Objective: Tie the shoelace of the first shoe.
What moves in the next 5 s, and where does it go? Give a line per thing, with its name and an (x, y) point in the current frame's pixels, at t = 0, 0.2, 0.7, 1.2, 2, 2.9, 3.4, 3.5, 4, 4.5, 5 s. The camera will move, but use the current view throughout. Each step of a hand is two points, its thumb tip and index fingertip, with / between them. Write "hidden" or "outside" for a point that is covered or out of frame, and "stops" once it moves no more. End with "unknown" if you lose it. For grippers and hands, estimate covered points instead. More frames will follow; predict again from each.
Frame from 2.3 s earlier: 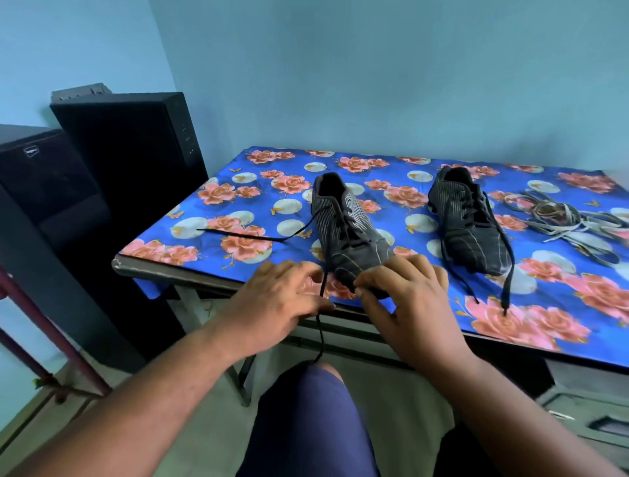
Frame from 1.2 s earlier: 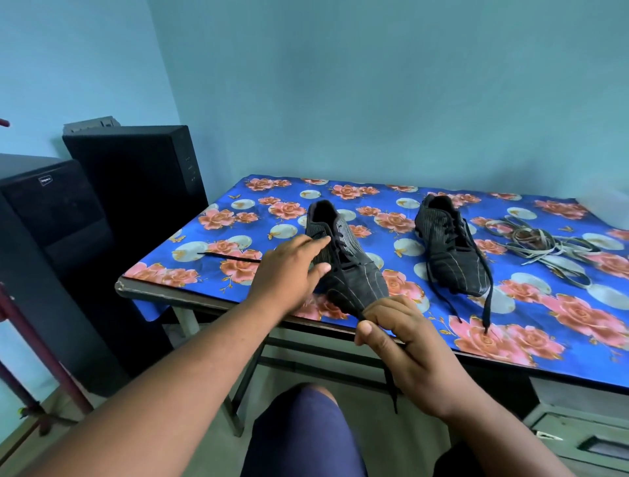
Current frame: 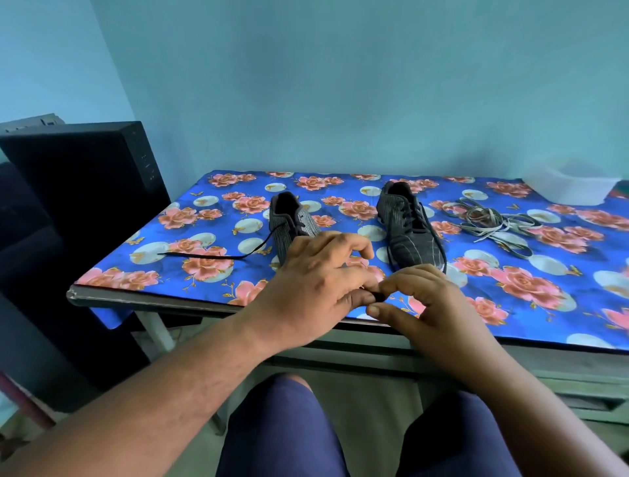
black lace-up shoe: (293, 228) (293, 228) (293, 228) (293, 228) (293, 228) (312, 252) (310, 256) stops
left hand: (374, 289)/(368, 286) (392, 299)/(384, 298) (447, 308)/(440, 304) (399, 278)/(392, 269) (296, 214)/(295, 217) (298, 217)/(300, 215) (295, 218)/(299, 214) (298, 215)/(302, 210) (273, 221)/(280, 206) (276, 214)/(276, 236) (270, 221)/(273, 234)
right hand: (370, 309)/(373, 302) (393, 309)/(394, 311) (453, 306)/(448, 318) (403, 274)/(395, 272) (312, 211)/(306, 213) (311, 219)/(311, 211) (310, 218)/(309, 216) (311, 215)/(311, 215) (375, 193)/(374, 188) (325, 206)/(326, 206) (319, 208)/(315, 203)

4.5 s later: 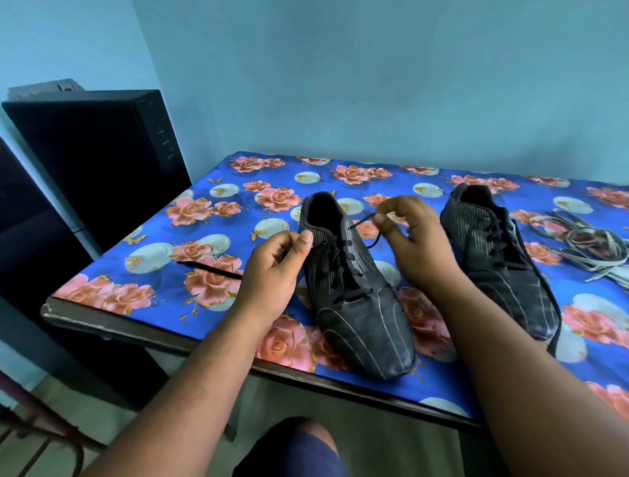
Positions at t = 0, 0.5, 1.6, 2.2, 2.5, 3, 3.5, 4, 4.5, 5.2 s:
left hand: (310, 229)/(306, 255) (299, 234)/(302, 252) (325, 245)/(328, 246) (322, 245)/(323, 247) (322, 250)/(317, 252) (322, 252)/(316, 255) (333, 244)/(330, 240) (338, 228)/(335, 237) (338, 229)/(336, 233) (341, 233)/(335, 233)
right hand: (377, 217)/(378, 217) (369, 220)/(363, 211) (357, 227)/(353, 224) (353, 232)/(349, 224) (354, 233)/(351, 226) (352, 233)/(350, 228) (349, 229)/(339, 209) (357, 233)/(345, 220) stops

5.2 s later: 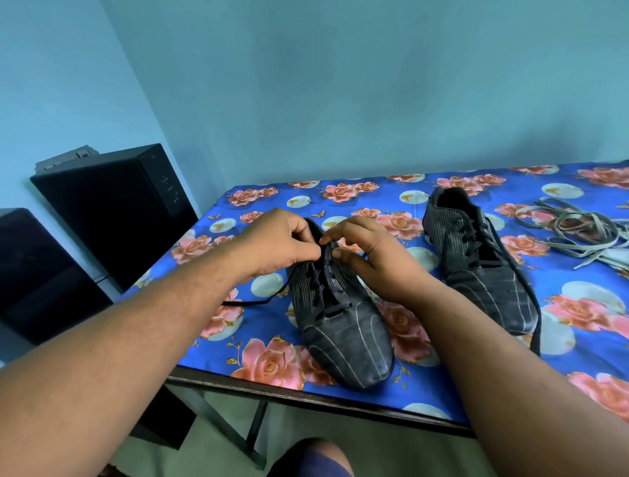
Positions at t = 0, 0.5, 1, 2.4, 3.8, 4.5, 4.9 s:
left hand: (319, 254)/(312, 255) (322, 258)/(324, 249) (319, 255)/(318, 260) (311, 257)/(313, 263) (309, 288)/(307, 280) (292, 300)/(275, 269) (288, 355)/(300, 350)
right hand: (336, 250)/(323, 239) (334, 251)/(324, 239) (334, 251)/(323, 240) (336, 246)/(338, 247) (348, 242)/(356, 246) (356, 269)/(357, 246) (361, 280)/(372, 292)

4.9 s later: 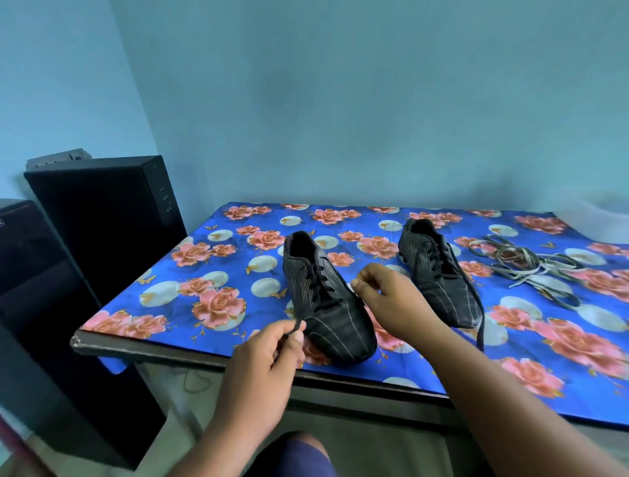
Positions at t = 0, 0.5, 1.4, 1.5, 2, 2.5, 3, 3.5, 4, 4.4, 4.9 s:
black lace-up shoe: (323, 300) (321, 298) (378, 273) (376, 273) (376, 274) (376, 274) (376, 274) (376, 274) (372, 284) (371, 285) (379, 272)
left hand: (297, 333)/(306, 330) (335, 353)/(335, 358) (364, 295)/(356, 277) (361, 304)/(353, 287) (381, 353)/(375, 341) (371, 349)/(372, 361) (378, 294)/(394, 306) (362, 264)/(355, 273) (378, 224)/(369, 225) (380, 227)/(370, 235) (379, 251)/(382, 249)
right hand: (353, 282)/(361, 291) (346, 288)/(349, 292) (392, 293)/(400, 300) (398, 296)/(407, 310) (379, 326)/(389, 355) (383, 340)/(380, 362) (385, 356)/(382, 383) (415, 248)/(410, 251) (384, 225)/(383, 231) (387, 227)/(378, 229) (430, 247)/(427, 245)

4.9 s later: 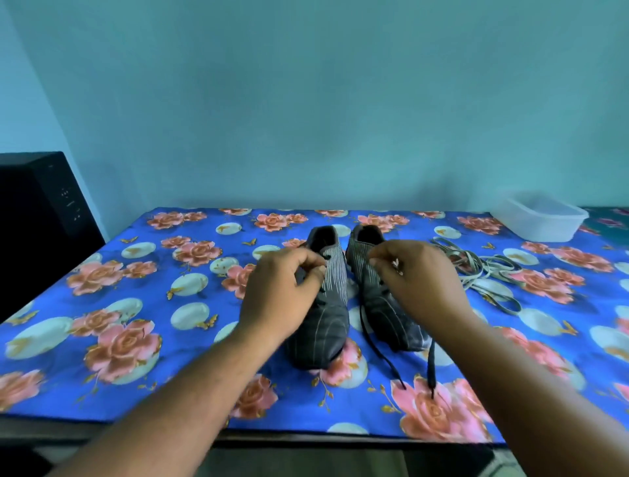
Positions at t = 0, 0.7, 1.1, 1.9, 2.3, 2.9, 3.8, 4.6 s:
left hand: (320, 268)/(323, 266) (389, 394)/(385, 372) (399, 412)/(390, 373) (389, 351)/(392, 359) (419, 366)/(420, 371) (405, 326)/(413, 349) (399, 285)/(387, 298) (362, 231)/(368, 236)
right hand: (376, 261)/(372, 258) (398, 378)/(405, 387) (409, 382)/(434, 377) (429, 364)/(432, 380) (428, 367)/(428, 383) (442, 355)/(449, 378) (452, 317)/(457, 327) (390, 238)/(395, 257)

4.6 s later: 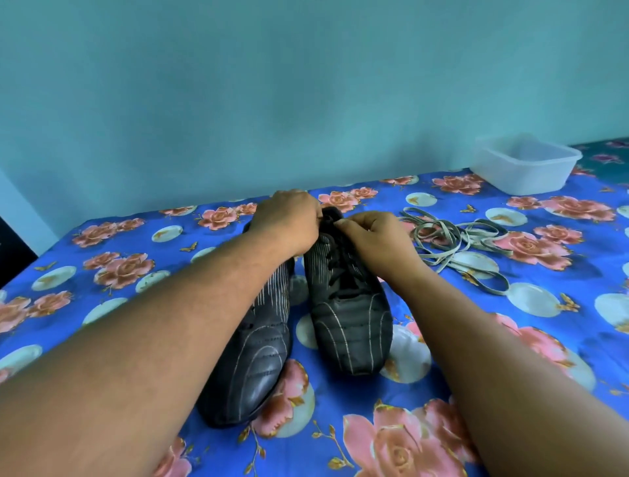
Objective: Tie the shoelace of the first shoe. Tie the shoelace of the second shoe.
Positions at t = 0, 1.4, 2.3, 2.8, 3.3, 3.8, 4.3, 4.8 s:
black lace-up shoe: (254, 329) (258, 296) (262, 274) (266, 280) (268, 285) (266, 283) (269, 265) (169, 279)
black lace-up shoe: (344, 290) (337, 282) (340, 284) (345, 294) (349, 299) (346, 298) (337, 285) (249, 264)
left hand: (308, 217)/(317, 223) (308, 353)/(236, 289) (299, 367)/(238, 301) (301, 370)/(241, 315) (307, 373)/(248, 318) (304, 370)/(244, 315) (311, 349)/(235, 285) (228, 351)/(129, 316)
right hand: (342, 221)/(352, 244) (321, 361)/(357, 287) (319, 367)/(362, 287) (322, 375)/(367, 301) (318, 385)/(367, 309) (314, 380)/(365, 306) (314, 356)/(370, 277) (226, 312)/(271, 250)

